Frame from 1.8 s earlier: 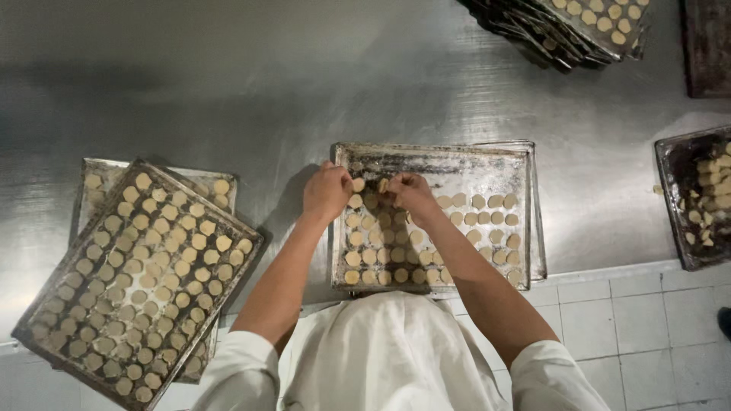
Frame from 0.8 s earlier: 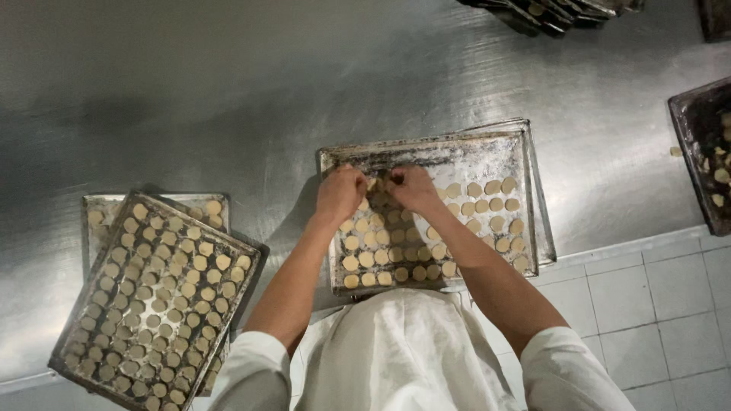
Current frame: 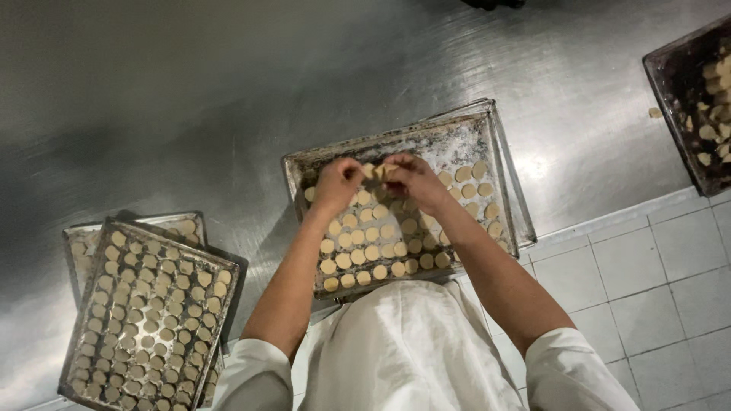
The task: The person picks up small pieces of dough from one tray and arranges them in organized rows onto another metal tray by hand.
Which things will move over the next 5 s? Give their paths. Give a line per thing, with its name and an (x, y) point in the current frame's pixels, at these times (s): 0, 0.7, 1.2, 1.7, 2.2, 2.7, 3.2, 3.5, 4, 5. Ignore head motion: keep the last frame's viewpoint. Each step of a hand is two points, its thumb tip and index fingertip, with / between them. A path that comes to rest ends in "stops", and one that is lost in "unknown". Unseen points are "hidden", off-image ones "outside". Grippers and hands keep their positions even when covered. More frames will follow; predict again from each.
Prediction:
handful of stacked dough rounds: (387, 172) (404, 173) (413, 171) (425, 168) (432, 166) (441, 166) (459, 164) (457, 167) (467, 163) (438, 156)
left hand: (362, 174)/(362, 172) (374, 175)/(372, 179) (393, 177)/(380, 181) (409, 169)/(402, 171) (424, 169)/(416, 167) (433, 168)/(431, 169) (443, 165)/(440, 167) (450, 163)/(449, 164) (439, 151)/(433, 154) (409, 154)/(405, 156)
right hand: (390, 173)/(387, 166) (400, 178)/(398, 168) (409, 181)/(408, 166) (422, 176)/(419, 162) (430, 175)/(430, 164) (440, 173)/(437, 160) (461, 170)/(458, 162) (455, 169)/(457, 174) (463, 161)/(460, 154) (436, 162)/(437, 161)

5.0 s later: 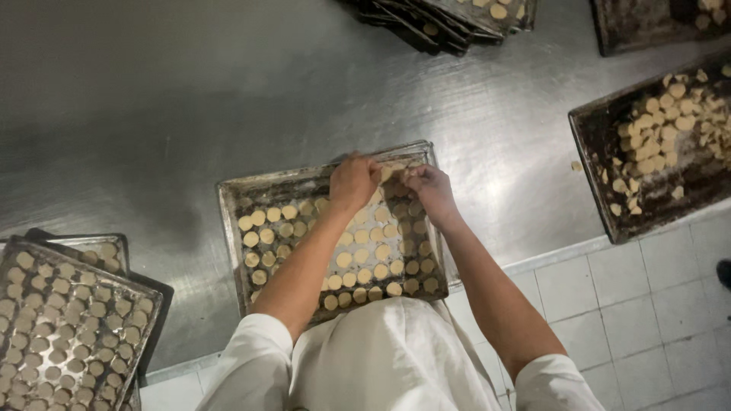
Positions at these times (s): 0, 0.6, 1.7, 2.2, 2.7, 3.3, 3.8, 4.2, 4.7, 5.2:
handful of stacked dough rounds: hidden hidden (630, 148) (619, 142) (627, 143) (600, 139) (608, 144) (488, 170) (405, 196) (401, 185)
left hand: (382, 171)/(378, 172) (373, 171)/(370, 172) (347, 226)/(340, 227) (361, 237)/(354, 238) (368, 238)/(361, 238) (373, 216)/(365, 211) (380, 214)/(370, 210) (400, 210)/(393, 200) (395, 201)/(391, 202) (363, 176)/(363, 176)
right hand: (407, 179)/(408, 178) (399, 182)/(397, 180) (622, 147)/(643, 143) (614, 145)/(632, 148) (616, 150)/(632, 138) (606, 145)/(616, 134) (615, 147)/(615, 146) (493, 172)/(486, 158) (401, 202)/(398, 191) (400, 189)/(398, 180)

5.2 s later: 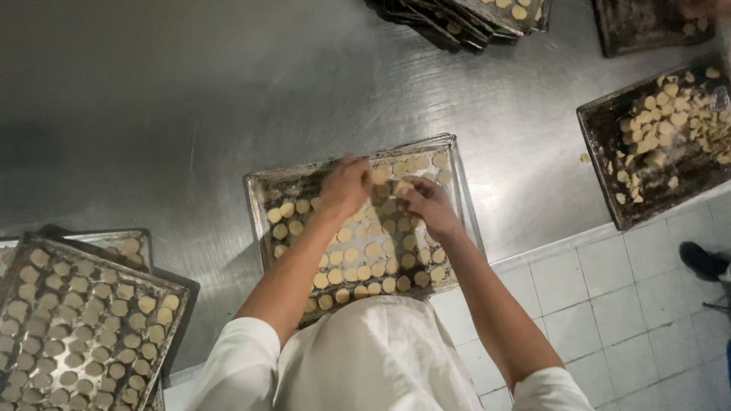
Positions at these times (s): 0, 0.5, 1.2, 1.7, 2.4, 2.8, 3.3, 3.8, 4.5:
metal baking tray with rows of dough rounds: (358, 232) (358, 232) (358, 232) (358, 232) (358, 232) (358, 232) (358, 232) (358, 232) (372, 223)
handful of stacked dough rounds: (403, 188) (376, 181) (358, 182) (340, 186) (330, 187) (309, 188) (309, 193) (377, 197) (485, 221)
left hand: (365, 179)/(365, 178) (362, 181)/(362, 182) (341, 186)/(331, 192) (328, 190)/(326, 191) (299, 186)/(302, 188) (272, 190)/(269, 191) (280, 188)/(279, 180) (267, 206)/(264, 198) (279, 273)/(280, 266)
right hand: (403, 193)/(401, 182) (374, 184)/(371, 175) (360, 188)/(357, 174) (341, 194)/(336, 181) (325, 187)/(325, 183) (303, 189)/(304, 180) (309, 201)/(301, 189) (369, 201)/(368, 193) (482, 215)/(479, 205)

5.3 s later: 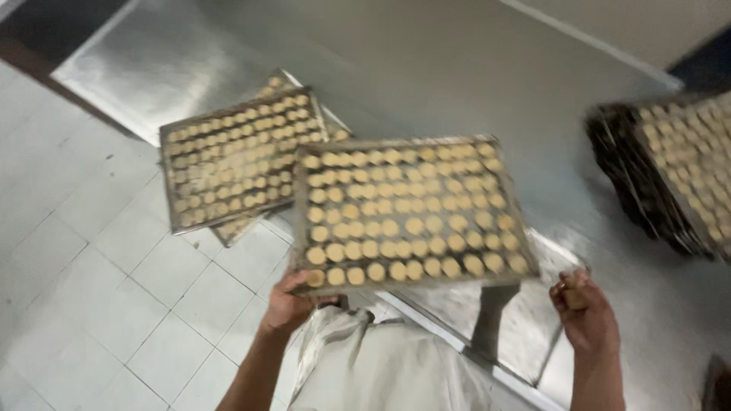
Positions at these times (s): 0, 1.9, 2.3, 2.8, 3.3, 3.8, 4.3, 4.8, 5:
metal baking tray with rows of dough rounds: (409, 213) (299, 157) stops
handful of stacked dough rounds: (572, 297) hidden (381, 297) (450, 295) (443, 298) (468, 301) (481, 310) (483, 312) (487, 311)
left hand: (303, 271)/(323, 257) (383, 338)/(376, 327) (375, 308)/(378, 299) (429, 276)/(429, 276) (419, 283)/(419, 281) (456, 294)/(453, 292) (458, 290)/(453, 288) (467, 294)/(462, 293) (479, 305)/(473, 303)
right hand: (576, 283)/(575, 275) (337, 324)/(342, 324) (379, 299)/(380, 288) (447, 290)/(443, 289) (441, 301)/(444, 292) (465, 303)/(472, 298) (479, 305)/(477, 310) (479, 310)/(476, 309) (487, 312)/(484, 309)

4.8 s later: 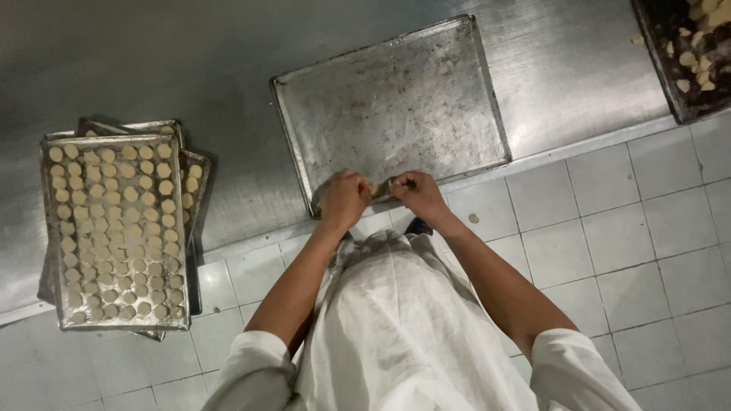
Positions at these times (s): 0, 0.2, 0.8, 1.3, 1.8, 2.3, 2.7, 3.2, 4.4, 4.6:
handful of stacked dough rounds: (397, 186) (397, 185) (420, 171) (429, 166) (422, 170) (432, 168) (429, 170) (427, 170) (414, 172) (411, 175)
left hand: (369, 188)/(366, 190) (384, 189)/(379, 190) (410, 179)/(405, 179) (395, 175)/(394, 175) (407, 173)/(404, 173) (403, 180)/(403, 171) (413, 173)/(410, 169) (398, 169)/(398, 168) (391, 173)/(391, 169) (401, 179)/(399, 179)
right hand: (392, 189)/(391, 189) (397, 186)/(393, 185) (420, 175)/(415, 167) (429, 167)/(423, 159) (426, 174)/(423, 166) (432, 168)/(429, 159) (428, 171)/(425, 163) (427, 174)/(422, 164) (416, 175)/(412, 166) (413, 176)/(407, 170)

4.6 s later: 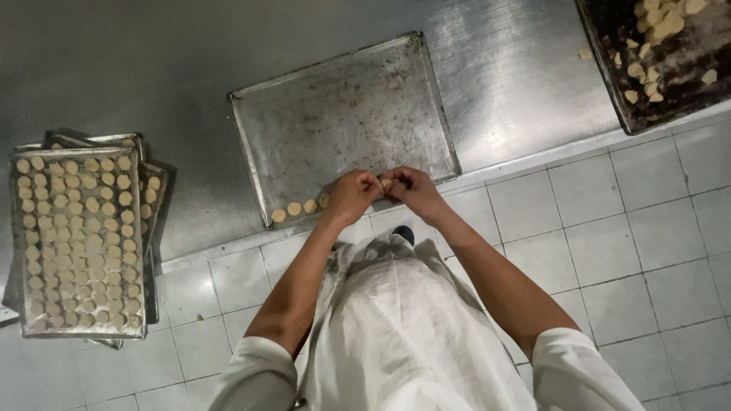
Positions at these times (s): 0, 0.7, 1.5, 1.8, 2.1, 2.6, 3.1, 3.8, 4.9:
handful of stacked dough rounds: (387, 184) (419, 172) (421, 171) (430, 175) (433, 176) (425, 164) (417, 165) (422, 169) (410, 179)
left hand: (378, 187)/(376, 188) (386, 175)/(383, 174) (413, 174)/(406, 175) (421, 173)/(420, 173) (419, 175)/(410, 175) (413, 164)/(408, 165) (409, 171)/(405, 170) (392, 171)/(386, 171) (379, 163)/(373, 161)
right hand: (389, 185)/(384, 178) (420, 173)/(423, 169) (425, 175)/(423, 179) (431, 175)/(429, 180) (436, 171)/(432, 177) (429, 163)/(421, 168) (419, 172)/(419, 160) (424, 172)/(428, 171) (418, 173)/(413, 176)

